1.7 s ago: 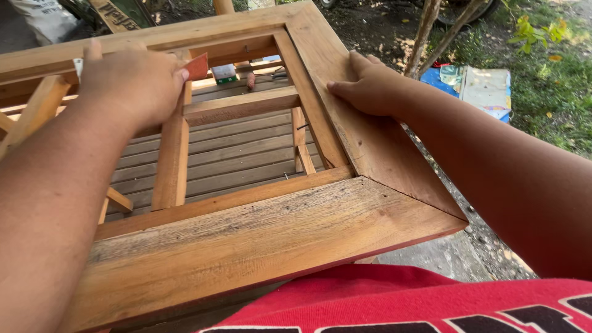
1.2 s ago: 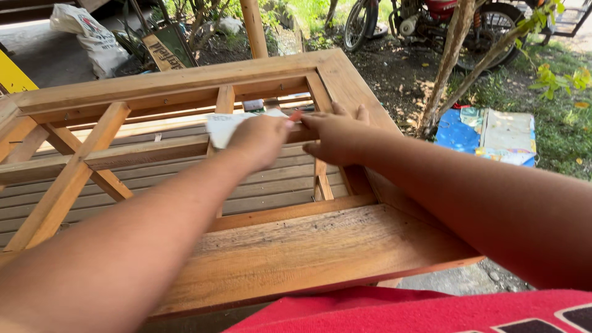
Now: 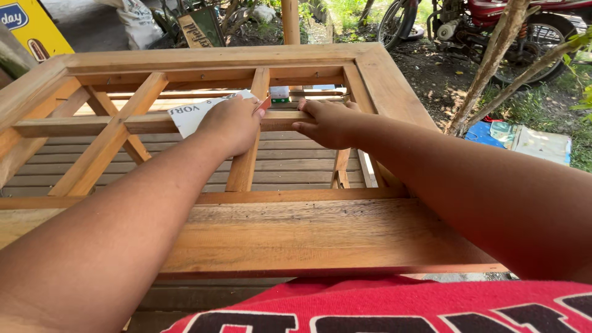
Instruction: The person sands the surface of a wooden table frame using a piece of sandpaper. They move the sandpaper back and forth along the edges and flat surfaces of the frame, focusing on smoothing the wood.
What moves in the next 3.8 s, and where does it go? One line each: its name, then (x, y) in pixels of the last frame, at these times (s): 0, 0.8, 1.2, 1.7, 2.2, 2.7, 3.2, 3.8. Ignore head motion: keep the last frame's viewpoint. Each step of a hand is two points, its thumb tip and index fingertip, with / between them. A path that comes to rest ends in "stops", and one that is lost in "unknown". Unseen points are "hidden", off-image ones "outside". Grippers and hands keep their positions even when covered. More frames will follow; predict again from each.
orange sandpaper sheet with white printed back: (215, 115) (211, 117) (189, 126) (234, 94) (258, 81) (232, 65) (255, 65) (248, 64)
left hand: (258, 111)/(255, 112) (258, 111)/(256, 115) (242, 121)/(247, 116) (270, 94)/(260, 98) (269, 90)/(265, 90) (250, 58)/(248, 53) (263, 72)/(255, 78) (230, 10)/(239, 16)
right hand: (295, 125)/(304, 115) (297, 118)/(307, 121) (297, 119)/(306, 122) (298, 119)/(305, 120) (294, 124)/(303, 119) (289, 143)/(300, 115) (290, 141)/(302, 116) (273, 68)/(280, 70)

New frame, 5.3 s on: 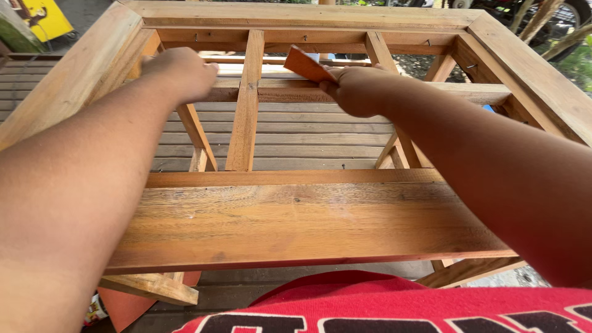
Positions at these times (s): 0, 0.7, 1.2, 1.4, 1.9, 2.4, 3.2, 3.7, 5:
orange sandpaper sheet with white printed back: (312, 68) (244, 63) (329, 44) (475, 40) (500, 65) (464, 49) (527, 89) (474, 53) (519, 88)
left hand: (217, 65)/(201, 74) (213, 76)/(207, 107) (244, 52)/(235, 51) (323, 53)/(325, 49) (409, 79)/(388, 51) (422, 85)/(400, 55) (434, 79)/(404, 53) (411, 81)/(400, 51) (415, 82)/(403, 49)
right hand: (324, 88)/(322, 84) (251, 82)/(254, 78) (357, 75)/(353, 78) (486, 61)/(459, 36) (488, 79)/(491, 61) (452, 69)/(461, 44) (509, 108)/(495, 98) (476, 92)/(472, 78) (503, 105)/(499, 89)

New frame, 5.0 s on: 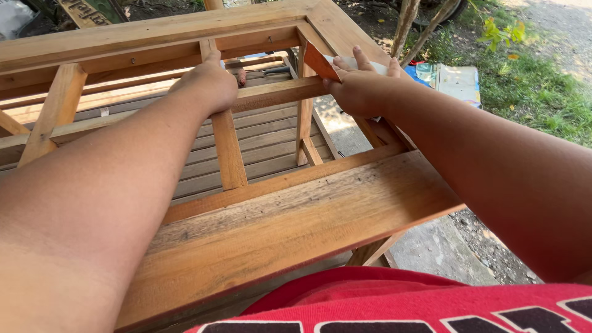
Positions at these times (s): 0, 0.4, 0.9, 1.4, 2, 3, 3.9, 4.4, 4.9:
orange sandpaper sheet with white printed back: (340, 65) (312, 39) (307, 29) (348, 66) (370, 103) (356, 46) (327, 37) (292, 31) (351, 56)
left hand: (226, 80)/(210, 46) (233, 69)/(214, 54) (217, 82)/(212, 50) (234, 83)/(228, 73) (281, 113)/(273, 82) (319, 7)/(300, 29) (321, 20)/(303, 4) (295, 28)/(287, 20) (355, 65)/(346, 63)
right hand: (327, 84)/(329, 67) (309, 66)/(306, 58) (309, 59)/(311, 51) (338, 91)/(346, 75) (357, 125)/(369, 116) (374, 3)/(359, 9) (366, 22)/outside (369, 37)/outside (381, 64)/(391, 70)

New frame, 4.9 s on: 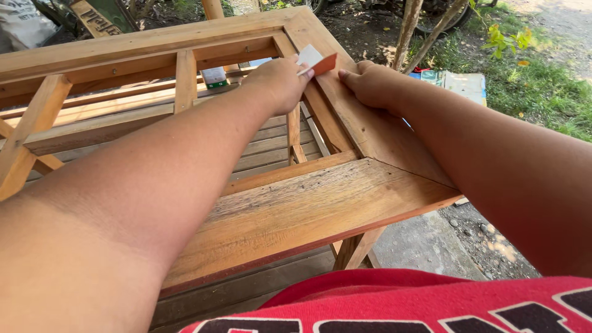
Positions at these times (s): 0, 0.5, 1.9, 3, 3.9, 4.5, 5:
orange sandpaper sheet with white printed back: (310, 65) (331, 125) (276, 173) (245, 175) (228, 175) (208, 188) (186, 200)
left hand: (312, 73)/(308, 71) (321, 146)/(311, 148) (349, 165)/(334, 179) (305, 159)/(298, 176) (286, 158)/(280, 183) (267, 164)/(252, 200) (243, 173)/(251, 178)
right hand: (342, 72)/(356, 78) (350, 86)/(358, 110) (342, 107)/(365, 111) (324, 126)/(332, 89) (323, 113)/(331, 86) (319, 120)/(327, 91) (324, 117)/(334, 87)

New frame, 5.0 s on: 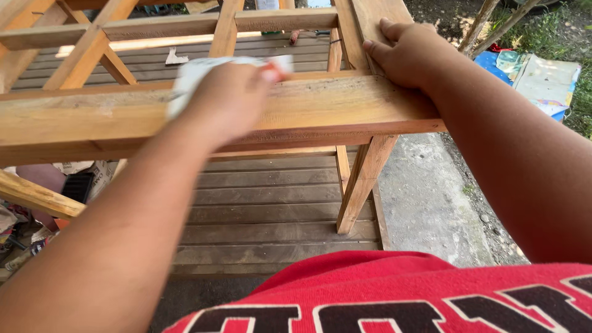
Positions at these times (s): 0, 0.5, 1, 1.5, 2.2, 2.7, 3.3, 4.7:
orange sandpaper sheet with white printed back: (224, 81) (218, 67) (310, 52) (307, 67) (338, 44) (311, 44) (329, 23) outside
left hand: (276, 66)/(282, 82) (235, 58)/(233, 78) (352, 54)/(342, 66) (350, 75)/(342, 87) (343, 86)/(335, 28) (330, 28)/(317, 17) (333, 21)/(317, 24) outside
right hand: (365, 45)/(384, 18) (372, 43)/(390, 17) (369, 45)/(378, 24) (366, 48)/(375, 27) (364, 14)/(349, 20) (382, 19)/(390, 7) (370, 35)/(382, 17) outside

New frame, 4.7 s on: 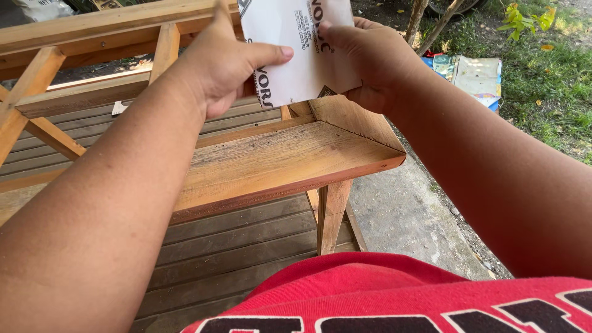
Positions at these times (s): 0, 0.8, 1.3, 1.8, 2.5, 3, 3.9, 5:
orange sandpaper sheet with white printed back: (298, 48) (275, 82) (295, 42) (273, 51) (270, 30) (267, 16) outside (261, 8)
left hand: (284, 46)/(267, 22) (259, 71)/(265, 60) (271, 27)/(258, 11) (277, 43)/(260, 45) (288, 30)/(272, 21) (276, 30)/(260, 20) (270, 22)/(253, 7) (274, 49)/(256, 18)
right hand: (325, 29)/(319, 26) (323, 60)/(302, 53) (313, 20)/(305, 34) (309, 55)/(314, 29) (304, 67)/(310, 43) (314, 67)/(310, 48) (312, 64)/(311, 45) (305, 64)/(304, 46)

